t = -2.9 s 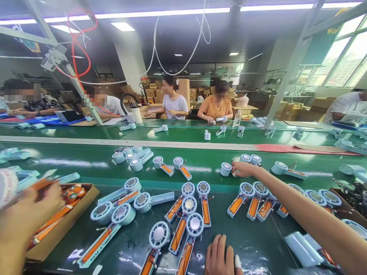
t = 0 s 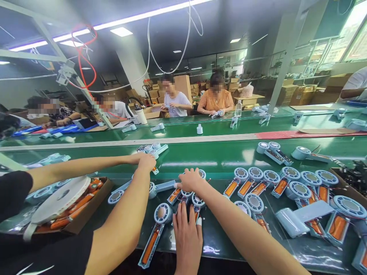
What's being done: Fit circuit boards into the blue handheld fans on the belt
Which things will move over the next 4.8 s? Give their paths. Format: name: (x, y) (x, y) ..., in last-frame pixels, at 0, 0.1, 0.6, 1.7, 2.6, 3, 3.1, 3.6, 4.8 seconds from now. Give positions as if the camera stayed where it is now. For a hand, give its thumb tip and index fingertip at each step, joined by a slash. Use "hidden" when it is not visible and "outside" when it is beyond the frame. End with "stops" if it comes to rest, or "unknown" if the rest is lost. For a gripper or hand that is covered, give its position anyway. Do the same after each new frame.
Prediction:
blue fan with orange battery: (244, 212) (244, 212) (244, 212) (244, 212) (228, 215) (223, 213) (226, 217) stops
blue fan with orange battery: (247, 225) (247, 225) (248, 225) (248, 225) (248, 224) (240, 219) stops
blue fan with orange battery: (201, 176) (202, 175) (216, 179) (218, 177) (222, 175) stops
blue fan with orange battery: (175, 195) (175, 195) (175, 195) (187, 180) (189, 178) stops
blue fan with orange battery: (185, 198) (186, 197) (188, 195) (194, 186) (198, 182) stops
blue fan with orange battery: (197, 208) (198, 206) (205, 189) (205, 176) (209, 175) stops
blue fan with orange battery: (302, 218) (302, 218) (302, 218) (302, 218) (302, 218) (302, 218) (302, 218) (292, 219) (271, 220)
left hand: (192, 221)/(194, 206) (194, 217)/(195, 203) (203, 201)/(203, 189) (204, 177)/(198, 171) (232, 213)/(226, 194) (231, 213)/(229, 200) (235, 215)/(232, 199) (236, 219)/(238, 205) (238, 218)/(228, 197)
right hand: (178, 183)/(180, 176) (180, 184)/(181, 176) (206, 173)/(207, 168) (215, 176)/(216, 169) (254, 216)/(250, 199) (244, 241)/(248, 215) (272, 238)/(260, 211) (305, 227)/(297, 225) (281, 229)/(275, 215)

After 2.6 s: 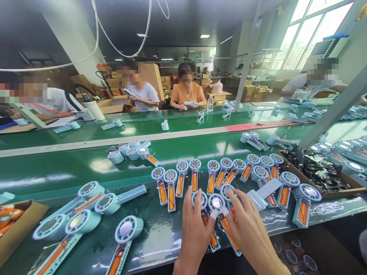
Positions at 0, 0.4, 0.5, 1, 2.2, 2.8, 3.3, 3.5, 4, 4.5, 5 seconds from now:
blue fan with orange battery: (222, 216) (215, 213) stops
blue fan with orange battery: (263, 194) (263, 194) (263, 194) (255, 201) (240, 207) (246, 205) (243, 210) stops
black circuit board: hidden hidden hidden hidden hidden hidden hidden hidden (296, 160) (254, 175) (187, 211)
left hand: (207, 209)/(200, 192) (206, 210)/(203, 197) (209, 211)/(207, 196) (211, 215)/(212, 200) (212, 213)/(203, 194) (207, 206)/(198, 190) unknown
right hand: (227, 208)/(223, 192) (219, 234)/(221, 208) (242, 223)/(231, 201) (265, 205)/(259, 205) (248, 212)/(243, 200) (263, 209)/(259, 197) (301, 166)/(305, 163) (304, 165)/(304, 170) (306, 168)/(305, 167) (268, 185)/(267, 182) (208, 211)/(199, 209)

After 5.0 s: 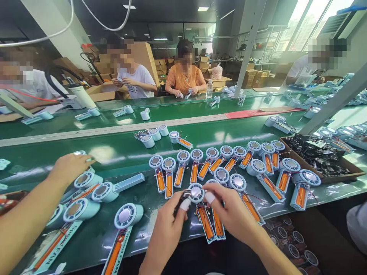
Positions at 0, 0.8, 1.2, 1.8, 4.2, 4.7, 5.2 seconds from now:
black circuit board: (186, 197) (183, 217) (182, 221) (181, 220) (188, 220) (187, 221) (188, 229)
blue fan with orange battery: (123, 230) (123, 230) (123, 230) (123, 230) (123, 230) (99, 248) (108, 239)
blue fan with empty handle: hidden hidden hidden (272, 162) (68, 249) (90, 238) (90, 238)
left hand: (190, 200)/(194, 194) (193, 212)/(194, 218) (191, 217)/(192, 215) (193, 213)/(191, 225) (196, 215)/(197, 212) (197, 219)/(195, 224) (195, 216)/(196, 213)
right hand: (208, 198)/(199, 196) (208, 209)/(198, 210) (202, 219)/(185, 215) (199, 217)/(192, 220) outside outside/(77, 267) (142, 222)/(121, 226)

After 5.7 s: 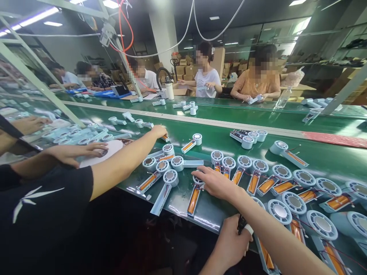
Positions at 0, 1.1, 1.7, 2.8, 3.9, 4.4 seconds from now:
black circuit board: (241, 224) (239, 224) hidden (249, 227) (247, 230) (238, 225)
left hand: (248, 234)/(250, 233) (254, 224)/(249, 237) unknown
right hand: (207, 183)/(191, 175) (263, 233)/(249, 229) (262, 231)/(253, 232) (262, 231)/(259, 237) (262, 229)/(250, 229) (300, 259)/(273, 231)

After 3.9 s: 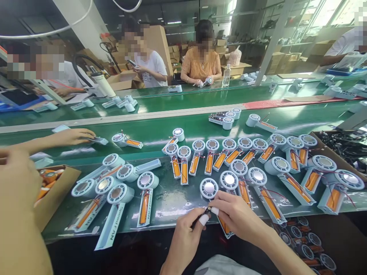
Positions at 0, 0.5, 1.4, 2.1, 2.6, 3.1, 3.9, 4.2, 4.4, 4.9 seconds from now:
blue fan with orange battery: (212, 199) (212, 199) (212, 199) (212, 199) (212, 199) (212, 199) (210, 209) stops
left hand: (208, 214)/(211, 218) (198, 218)/(201, 203) (201, 220)/(199, 212) (201, 219)/(202, 213) (200, 220)/(205, 212) (200, 218)/(203, 209) (194, 221)/(202, 208) (194, 231)/(210, 212) (193, 233)/(210, 212) (195, 227)/(203, 207)
right hand: (217, 207)/(208, 212) (245, 217)/(225, 204) (213, 209)/(201, 209) (215, 211)/(206, 214) (215, 208)/(205, 209) (217, 206)/(208, 207) (223, 221)/(216, 224) (212, 208)/(208, 209) (204, 207)/(202, 206) (207, 211)/(203, 207)

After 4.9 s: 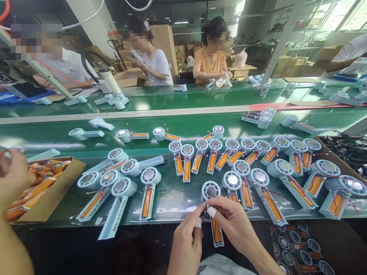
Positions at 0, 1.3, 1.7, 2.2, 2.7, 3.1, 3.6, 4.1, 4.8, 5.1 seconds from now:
blue fan with orange battery: (213, 206) (213, 206) (213, 205) (202, 210) (201, 207) (203, 206) (211, 211) (206, 207) (205, 201) (203, 198)
black circuit board: (204, 210) (206, 208) (233, 235) (226, 248) (215, 205) (219, 226) (223, 227) (222, 220) (220, 215) (210, 209)
left hand: (196, 224)/(204, 204) (202, 218)/(209, 207) (214, 216)/(207, 207) (210, 218)/(210, 205) (205, 209)/(198, 198) (205, 210)/(199, 198) (206, 212)/(207, 197) (203, 209)/(202, 202) (204, 206)/(200, 198) (203, 206)/(196, 195)
right hand: (209, 207)/(205, 204) (213, 206)/(204, 207) (216, 211)/(213, 210) (212, 240)/(207, 226) (226, 206)/(216, 204) (227, 227)/(227, 231) (217, 213)/(227, 240) (217, 220)/(215, 211) (220, 219)/(213, 197) (216, 221)/(208, 196)

